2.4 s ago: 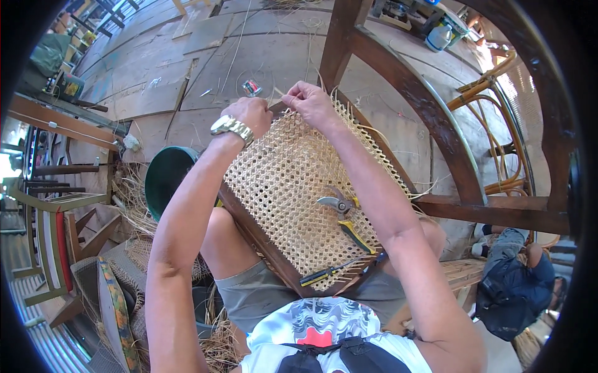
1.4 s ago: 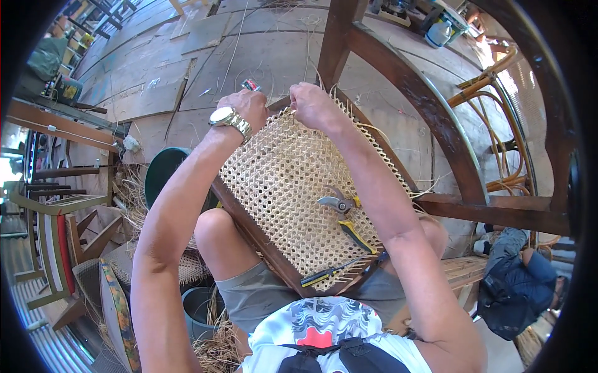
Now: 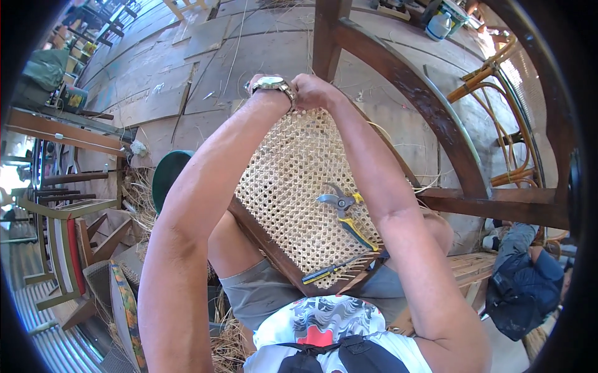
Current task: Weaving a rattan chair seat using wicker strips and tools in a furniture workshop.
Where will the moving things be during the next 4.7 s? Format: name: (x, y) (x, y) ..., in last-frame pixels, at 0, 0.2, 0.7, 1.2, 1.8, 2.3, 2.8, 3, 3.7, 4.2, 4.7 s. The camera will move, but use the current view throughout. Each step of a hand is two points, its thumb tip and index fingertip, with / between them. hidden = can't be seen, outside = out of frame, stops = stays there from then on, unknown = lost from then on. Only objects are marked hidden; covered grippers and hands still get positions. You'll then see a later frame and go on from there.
yellow and green pruning shears: (345, 208) (345, 208) (345, 208) (345, 208) (345, 208) (345, 208) (345, 208) (345, 208) (315, 140) (286, 121) (292, 172)
small knife: hidden hidden hidden hidden (238, 108) (257, 100) (261, 99) (245, 101) (255, 102) (251, 102) (237, 98)
thin rattan strand: hidden hidden hidden (276, 102) (274, 99) (279, 100) (279, 110) (268, 109) (272, 110) (264, 108) hidden
left hand: (284, 101)/(280, 96) (277, 100)/(272, 94) (272, 111)/(258, 116) (276, 111)/(262, 125) (247, 103)/(231, 118) (273, 96)/(277, 105) (271, 101)/(271, 114) (260, 95)/(252, 109) (262, 105)/(255, 110) (257, 104)/(253, 109) (244, 95)/(241, 102)
right hand: (287, 108)/(289, 103) (287, 107)/(287, 102) (284, 111)/(287, 105) (285, 112)/(285, 109) (290, 104)/(293, 96) (290, 103)/(285, 96) (291, 125)/(302, 94) (333, 230)/(358, 181) (324, 161)/(327, 159) (291, 130)/(298, 133) (299, 189)/(302, 150)

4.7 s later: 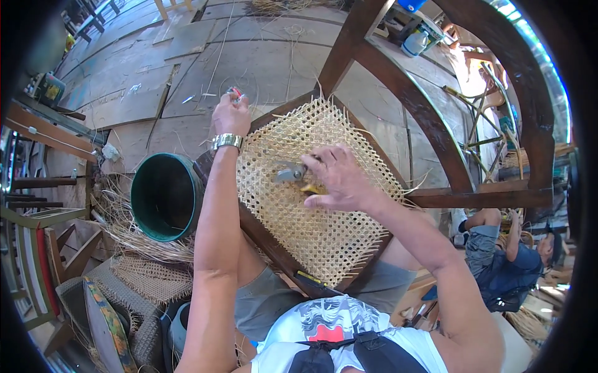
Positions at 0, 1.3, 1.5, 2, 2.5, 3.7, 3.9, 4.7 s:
yellow and green pruning shears: (303, 174) (311, 184) stops
black and yellow screwdriver: (318, 282) (318, 282) (318, 282) (318, 282) (318, 282) (328, 240) (353, 126) (324, 109)
small knife: (238, 100) (246, 101) (247, 101) (249, 102) (247, 104) (285, 126) (309, 136) (309, 138)
left hand: (247, 97)/(241, 105) (263, 104)/(252, 111) (258, 104)/(246, 112) (260, 107)/(248, 113) (258, 109)/(248, 114) (278, 135)/(275, 131) (295, 146)/(295, 137) (297, 150)/(294, 130)
right hand: (305, 192)/(309, 154) (286, 117)/(287, 114) (284, 116)/(285, 113) (289, 117)/(284, 115) (288, 120)/(282, 116) (324, 241)/(325, 224) (366, 120)/(361, 121) (328, 101)/(333, 102)

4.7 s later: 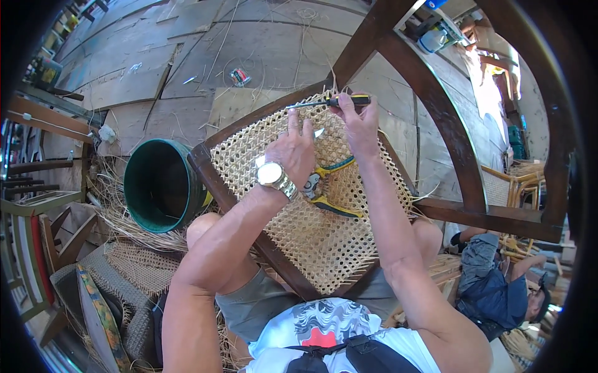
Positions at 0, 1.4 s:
black and yellow screwdriver: (336, 102) (303, 91)
right hand: (343, 95)/(347, 96) (291, 66)/(298, 55)

